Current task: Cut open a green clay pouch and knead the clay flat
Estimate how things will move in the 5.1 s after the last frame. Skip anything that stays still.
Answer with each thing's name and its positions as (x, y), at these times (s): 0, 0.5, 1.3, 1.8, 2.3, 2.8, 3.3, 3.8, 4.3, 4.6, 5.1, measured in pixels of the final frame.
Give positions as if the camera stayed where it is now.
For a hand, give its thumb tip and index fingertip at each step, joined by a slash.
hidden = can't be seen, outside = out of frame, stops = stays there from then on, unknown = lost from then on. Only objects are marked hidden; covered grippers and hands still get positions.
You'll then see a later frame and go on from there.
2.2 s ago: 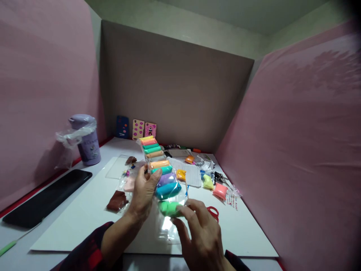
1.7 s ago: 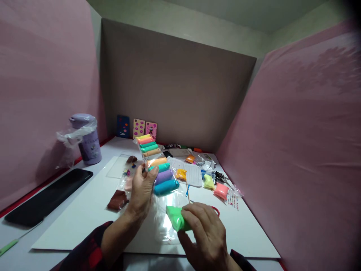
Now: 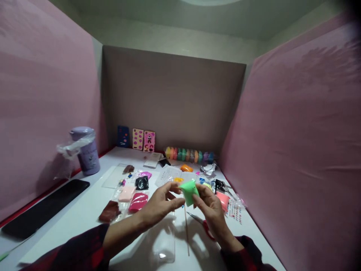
green clay pouch: (189, 191) (168, 205) (175, 208) (170, 209) (169, 212) (167, 208) (170, 214) (170, 214) (167, 224) (165, 229) (166, 224)
left hand: (185, 196)/(184, 187) (167, 197)/(169, 194) (165, 204)/(160, 210) (169, 210)/(166, 206) (171, 221)/(172, 214) (170, 214)/(170, 209) (170, 221)/(164, 210) (168, 220)/(168, 208) (171, 222)/(172, 220) (170, 217)/(171, 228) (174, 226)/(170, 231)
right hand: (195, 193)/(193, 185) (171, 210)/(170, 201) (175, 214)/(178, 205) (176, 215)/(176, 206) (178, 214)/(176, 211) (180, 213)/(180, 212) (174, 219)/(175, 212) (171, 223)/(172, 222) (178, 215)/(178, 222) (175, 220)/(175, 228) (179, 219)/(179, 226)

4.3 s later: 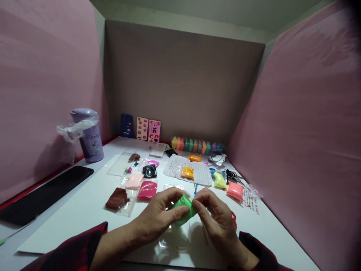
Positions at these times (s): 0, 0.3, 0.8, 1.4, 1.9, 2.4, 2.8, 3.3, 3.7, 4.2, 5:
green clay pouch: (184, 210) (182, 216) (183, 210) (181, 211) (182, 203) (180, 202) (179, 198) (183, 205) (184, 205) (183, 205) (183, 209)
red-handled scissors: (233, 219) (233, 219) (233, 219) (233, 219) (233, 219) (225, 215) (223, 217) (215, 237) (215, 237) stops
left hand: (190, 208)/(189, 207) (189, 202)/(189, 215) (195, 212)/(188, 218) (193, 215)/(183, 219) (190, 205)/(184, 208) (188, 199)/(184, 205) (184, 195)/(185, 195) (184, 202)/(192, 196) (184, 204)/(193, 193) (184, 204)/(192, 192) (185, 208)/(194, 196)
right hand: (196, 201)/(196, 209) (193, 207)/(193, 215) (198, 205)/(198, 213) (198, 208)/(197, 217) (226, 191)/(223, 193) (237, 214)/(233, 220) (230, 224)/(222, 215) (214, 247)/(212, 228) (212, 244)/(212, 228) (212, 244)/(214, 231) (212, 242)/(214, 231)

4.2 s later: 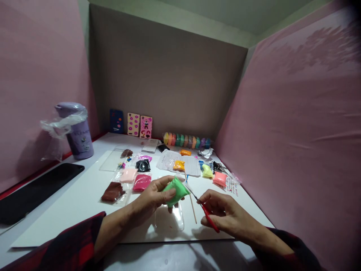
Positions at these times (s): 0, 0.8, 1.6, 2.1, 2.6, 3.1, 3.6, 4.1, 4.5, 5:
green clay pouch: (176, 191) (176, 194) (178, 200) (177, 201) (177, 201) (175, 195) (165, 179) (164, 179) (169, 181) (172, 187)
red-handled scissors: (203, 208) (203, 208) (202, 211) (199, 210) (198, 206) (207, 190) (209, 190) (213, 191) stops
left hand: (178, 190)/(184, 181) (179, 193)/(186, 183) (180, 200)/(189, 191) (181, 203)/(190, 193) (182, 200)/(187, 201) (180, 190)/(179, 195) (169, 173)/(171, 174) (169, 172)/(170, 175) (172, 176)/(174, 176) (177, 187)/(179, 182)
right hand: (201, 219)/(202, 210) (200, 218)/(202, 209) (199, 220)/(199, 211) (195, 219)/(198, 211) (195, 214)/(196, 207) (209, 195)/(206, 196) (198, 194)/(191, 194) (191, 195)/(183, 196) (196, 175)/(193, 180) (185, 183)/(185, 189)

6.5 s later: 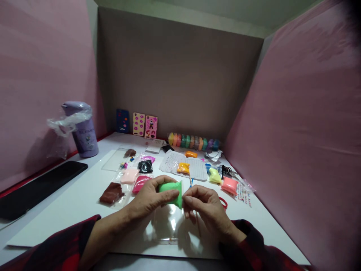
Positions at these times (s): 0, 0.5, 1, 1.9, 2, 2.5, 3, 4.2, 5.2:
green clay pouch: (171, 193) (171, 193) (172, 194) (177, 188) (181, 187) (181, 184) (181, 183) (181, 186) (181, 192)
left hand: (180, 191)/(177, 187) (180, 191)/(178, 187) (180, 191)/(177, 187) (179, 191)/(176, 173) (177, 191)/(177, 180) (180, 201)/(181, 204) (179, 198)/(179, 203) (180, 198)/(177, 198) (175, 194)/(176, 200)
right hand: (184, 196)/(185, 202) (184, 196)/(184, 203) (184, 197)/(185, 203) (188, 195)/(190, 207) (188, 192)/(190, 204) (184, 196)/(184, 206) (184, 199)/(186, 210) (191, 198)/(194, 209) (190, 204)/(190, 214)

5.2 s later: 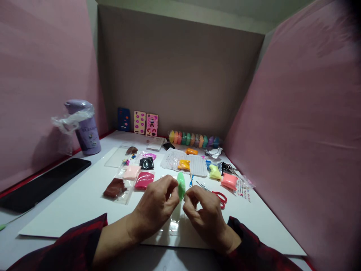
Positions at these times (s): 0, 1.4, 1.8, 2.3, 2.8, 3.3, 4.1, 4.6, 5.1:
green clay pouch: (181, 186) (181, 184) (180, 183) (184, 190) (180, 180) (185, 175) (184, 184) (191, 179) (182, 187)
left hand: (175, 188)/(177, 194) (177, 187)/(176, 193) (175, 190)/(178, 190) (181, 201)/(190, 178) (189, 193)/(187, 177) (192, 187)/(196, 170) (186, 191)/(185, 180) (170, 166)/(169, 158) (183, 192)/(180, 179)
right hand: (190, 198)/(190, 206) (189, 189)/(188, 194) (192, 191)/(188, 190) (194, 188)/(194, 187) (184, 197)/(181, 183) (183, 186)/(183, 182) (184, 194)/(181, 190) (189, 184)/(189, 184) (189, 196)/(186, 182)

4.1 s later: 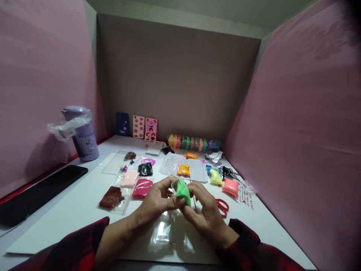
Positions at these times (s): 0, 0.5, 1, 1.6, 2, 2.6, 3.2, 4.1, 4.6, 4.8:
green clay pouch: (183, 193) (191, 187) (182, 196) (179, 204) (179, 205) (183, 200) (179, 204) (181, 203) (179, 205) (180, 201)
left hand: (186, 201)/(184, 188) (169, 174)/(168, 166) (183, 202)/(179, 188) (173, 209)/(180, 205) (176, 210)/(177, 211) (186, 199)/(181, 197) (182, 208)/(178, 201) (183, 195)/(178, 196) (181, 200)/(177, 198) (181, 209)/(178, 196)
right hand: (184, 203)/(181, 199) (189, 193)/(189, 192) (189, 206)/(185, 191) (188, 212)/(181, 201) (188, 212)/(182, 205) (191, 207)/(187, 200) (188, 214)/(182, 201) (190, 210)/(185, 198) (189, 210)/(185, 199) (190, 206)/(187, 198)

